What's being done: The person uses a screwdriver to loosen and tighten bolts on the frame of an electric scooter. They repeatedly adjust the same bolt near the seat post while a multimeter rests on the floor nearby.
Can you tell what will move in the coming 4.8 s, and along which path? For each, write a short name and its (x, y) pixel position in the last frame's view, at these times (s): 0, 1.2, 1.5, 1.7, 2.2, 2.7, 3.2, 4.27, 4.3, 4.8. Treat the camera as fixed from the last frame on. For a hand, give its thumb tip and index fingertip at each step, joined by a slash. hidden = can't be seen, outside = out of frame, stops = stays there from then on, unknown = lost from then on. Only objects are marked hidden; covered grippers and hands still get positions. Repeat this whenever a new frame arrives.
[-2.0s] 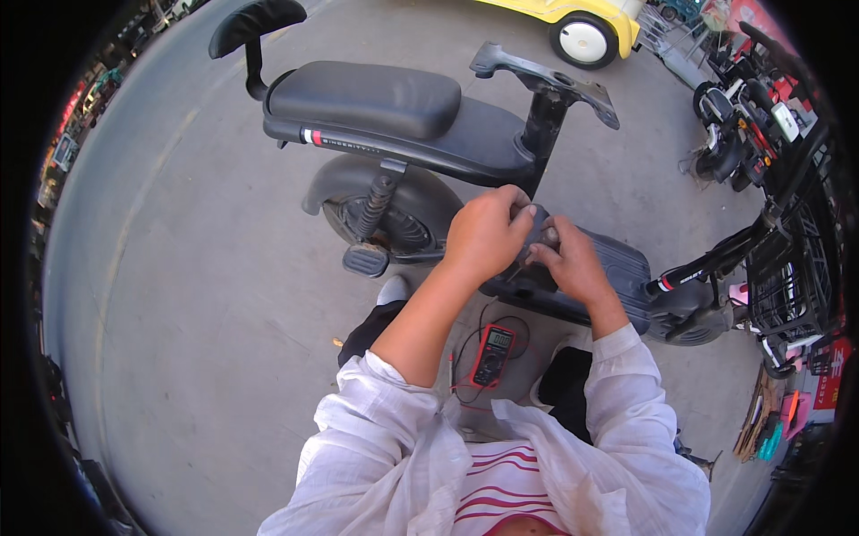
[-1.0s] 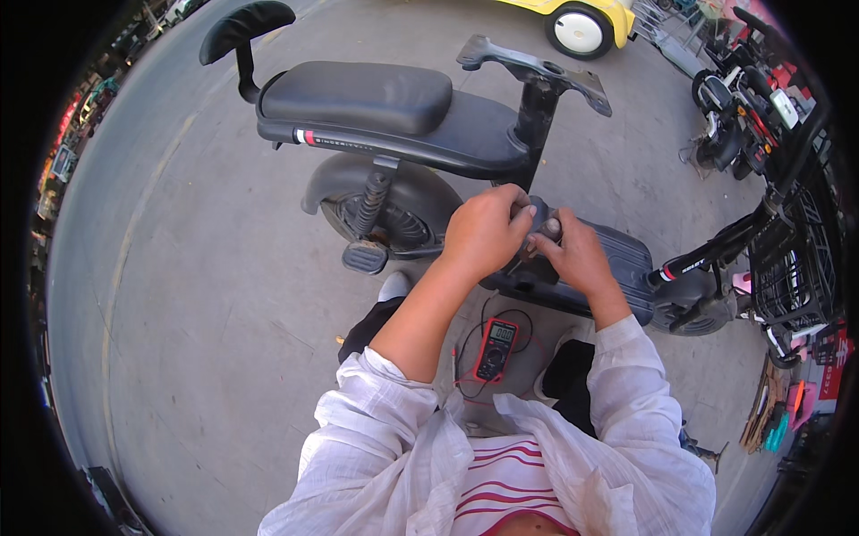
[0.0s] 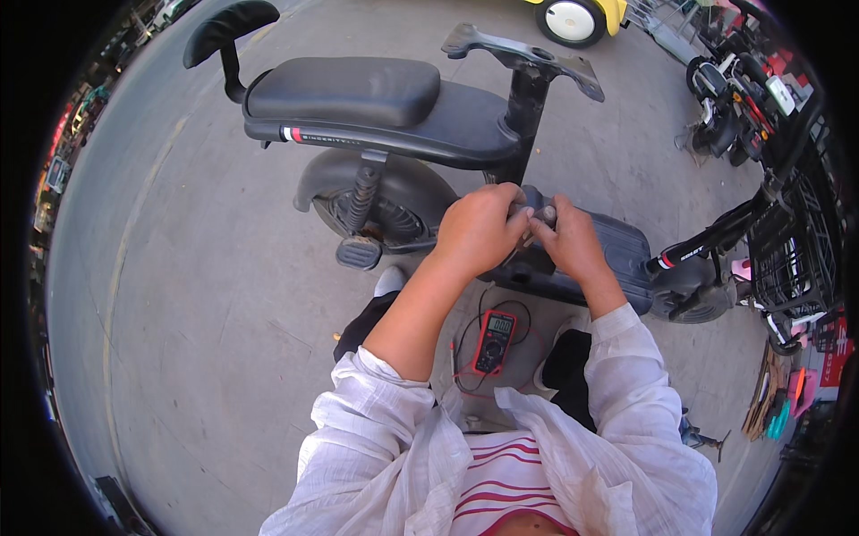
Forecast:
right hand: (533, 222)/(549, 214) (521, 227)/(531, 215) (525, 219)/(540, 207) (519, 223)/(526, 212) (520, 218)/(536, 205) (521, 222)/(530, 208) (517, 222)/(538, 209) (516, 226)/(526, 212) (516, 227)/(525, 213) (517, 223)/(534, 209)

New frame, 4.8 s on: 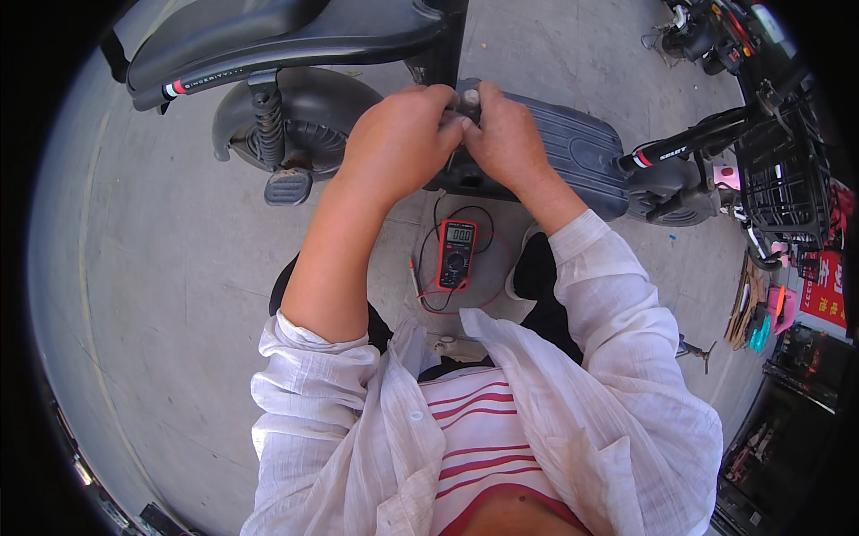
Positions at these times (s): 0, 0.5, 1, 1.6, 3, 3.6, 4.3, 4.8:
brown-handled screwdriver: (468, 105) (469, 108) (467, 106) (468, 115) stops
right hand: (456, 119)/(476, 100) (456, 123)/(460, 106) (455, 118)/(474, 98) (453, 129)/(460, 110) (469, 118)/(485, 101) (468, 124)/(479, 100) (462, 118)/(472, 97) (463, 124)/(471, 94)

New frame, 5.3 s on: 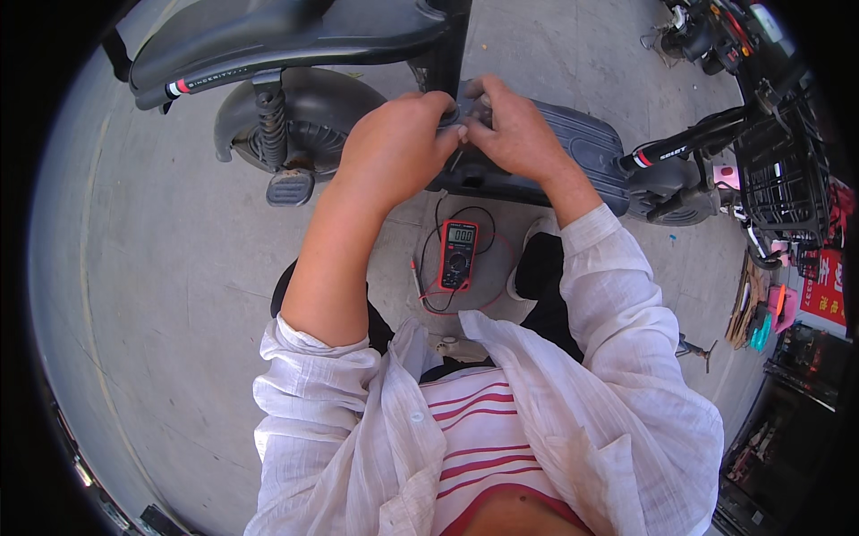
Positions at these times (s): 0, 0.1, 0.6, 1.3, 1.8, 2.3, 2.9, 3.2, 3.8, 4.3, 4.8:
brown-handled screwdriver: (474, 123) (472, 123) (542, 84) (678, 178) (549, 156) (488, 139) (483, 139) (479, 135) (496, 122) (490, 120) (484, 124)
left hand: (457, 130)/(442, 108) (456, 130)/(441, 107) (457, 133)/(444, 109) (462, 176)/(457, 147) (444, 152)/(440, 134) (439, 147)/(429, 129) (437, 152)/(424, 131) (442, 149)/(428, 129) (462, 151)/(446, 144) stops
right hand: (469, 125)/(474, 98) (468, 125)/(473, 97) (558, 85)/(563, 62) (677, 175)/(687, 171) (545, 163)/(557, 138) (480, 145)/(488, 123) (477, 146)/(485, 124) (476, 148)/(475, 120) (488, 118)/(492, 102) (482, 118)/(486, 102) (478, 125)/(486, 105)

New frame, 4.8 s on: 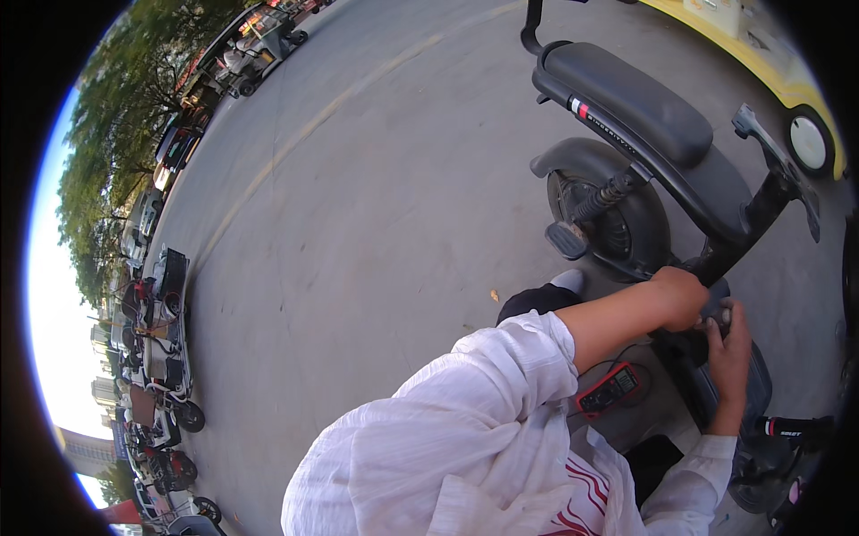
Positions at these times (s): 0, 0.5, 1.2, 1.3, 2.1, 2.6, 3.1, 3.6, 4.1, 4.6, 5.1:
brown-handled screwdriver: (717, 318) (716, 319) (717, 317) (714, 318) (711, 301) (706, 296) (698, 297) (707, 306) (703, 308) (752, 326) (816, 374)
left hand: (692, 326)/(688, 307) (693, 327)/(690, 308) (689, 327)/(686, 308) (692, 321)/(690, 301) (685, 314)/(692, 292) (682, 313)/(690, 293) (677, 315)/(686, 295) (682, 319)/(689, 295) (685, 318)/(690, 293) (683, 309)/(688, 283) (678, 298)/(682, 278)
right hand: (714, 316)/(726, 306) (715, 320)/(728, 307) (711, 313)/(726, 308) (713, 317)/(724, 306) (700, 302)/(717, 306) (695, 304)/(713, 300) (688, 306)/(704, 302) (697, 307)/(712, 305) (693, 311)/(710, 304) (756, 317)/(763, 321) (802, 418)/(807, 389)

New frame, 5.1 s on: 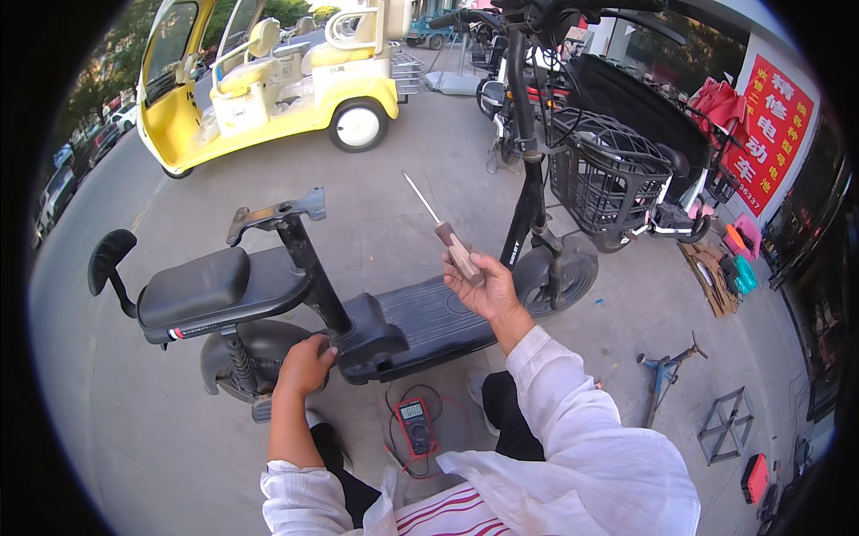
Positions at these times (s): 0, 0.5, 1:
brown-handled screwdriver: (446, 233) (499, 280) (435, 307)
left hand: (333, 351)/(325, 339) (313, 383)/(311, 374) (287, 362)/(290, 353)
right hand: (475, 253)/(456, 244) (490, 289)/(490, 297) (436, 325)/(444, 330)

